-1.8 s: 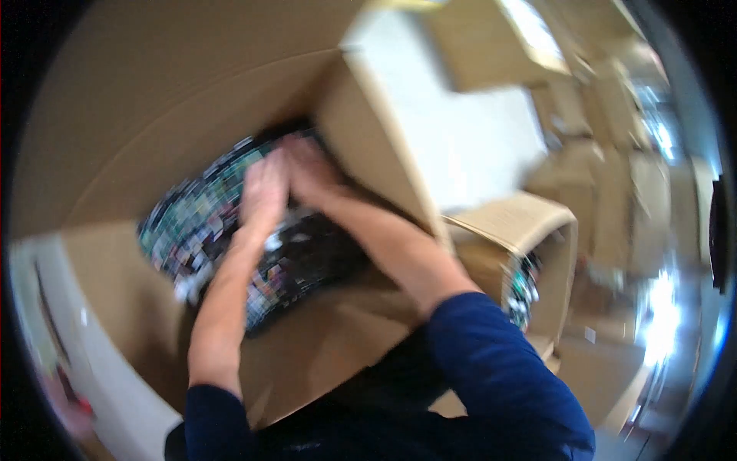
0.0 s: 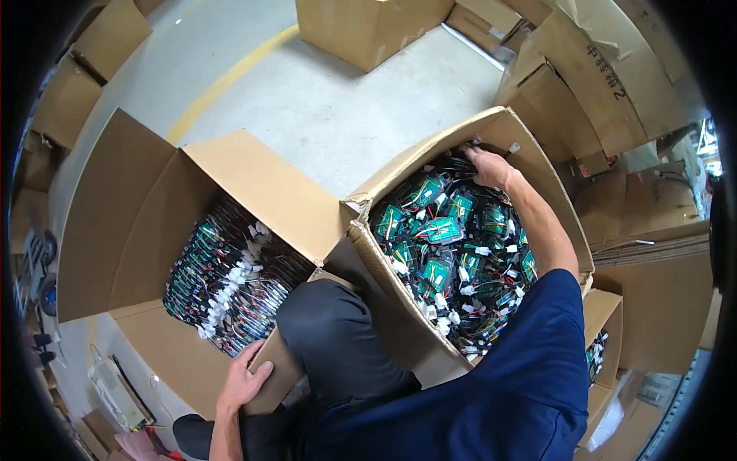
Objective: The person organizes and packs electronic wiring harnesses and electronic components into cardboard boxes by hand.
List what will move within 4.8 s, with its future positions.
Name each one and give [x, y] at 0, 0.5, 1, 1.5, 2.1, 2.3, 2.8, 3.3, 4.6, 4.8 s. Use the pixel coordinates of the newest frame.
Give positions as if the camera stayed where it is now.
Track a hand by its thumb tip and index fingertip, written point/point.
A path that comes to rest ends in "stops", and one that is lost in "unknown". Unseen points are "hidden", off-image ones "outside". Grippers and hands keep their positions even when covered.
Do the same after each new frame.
bunch of green circuit boards with wires: [463, 167] [463, 167] [464, 165] [494, 152] [232, 337] [204, 354] [195, 376] [204, 406] [226, 385] [220, 387]
left hand: [271, 366]/[263, 343] [270, 366]/[259, 343] [268, 367]/[257, 345] [269, 362]/[259, 339] [221, 345]/[224, 277] [187, 352]/[199, 322] [171, 370]/[179, 357] [178, 378]/[173, 362] [196, 382]/[217, 343] [199, 403]/[211, 349]
right hand: [479, 176]/[465, 145] [480, 173]/[477, 166] [471, 179]/[462, 149] [489, 167]/[492, 133] [217, 369]/[217, 271] [185, 358]/[187, 298] [176, 351]/[172, 308] [234, 404]/[212, 411] [244, 419]/[220, 360] [239, 433]/[226, 370]

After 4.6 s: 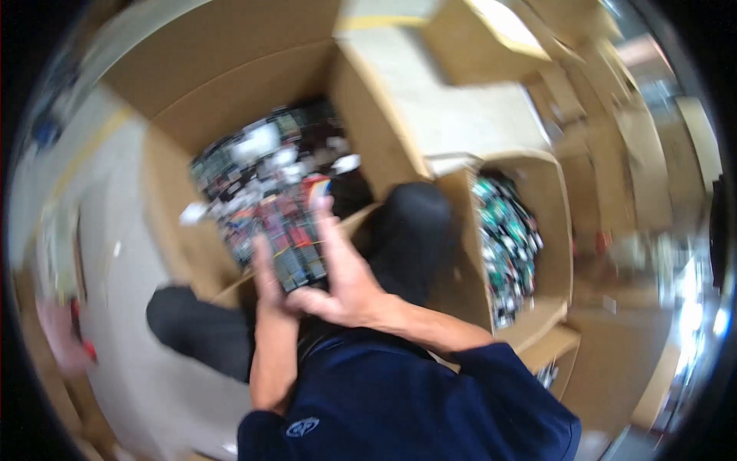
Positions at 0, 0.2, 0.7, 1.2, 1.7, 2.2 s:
bunch of green circuit boards with wires: [293, 244] [294, 240] [306, 237] [358, 247] [313, 262] [308, 252]
green circuit board with wires: hidden hidden [530, 269] [556, 237] [338, 268] [333, 254]
left hand: [250, 230]/[286, 206] [253, 250]/[284, 206] [270, 235]/[307, 199] [312, 217]/[381, 203] [278, 240]/[340, 208] [264, 242]/[325, 204]
right hand: [297, 290]/[325, 206] [293, 302]/[335, 214] [520, 261]/[536, 255] [536, 246]/[557, 234] [403, 295]/[397, 272] [494, 267]/[495, 285]

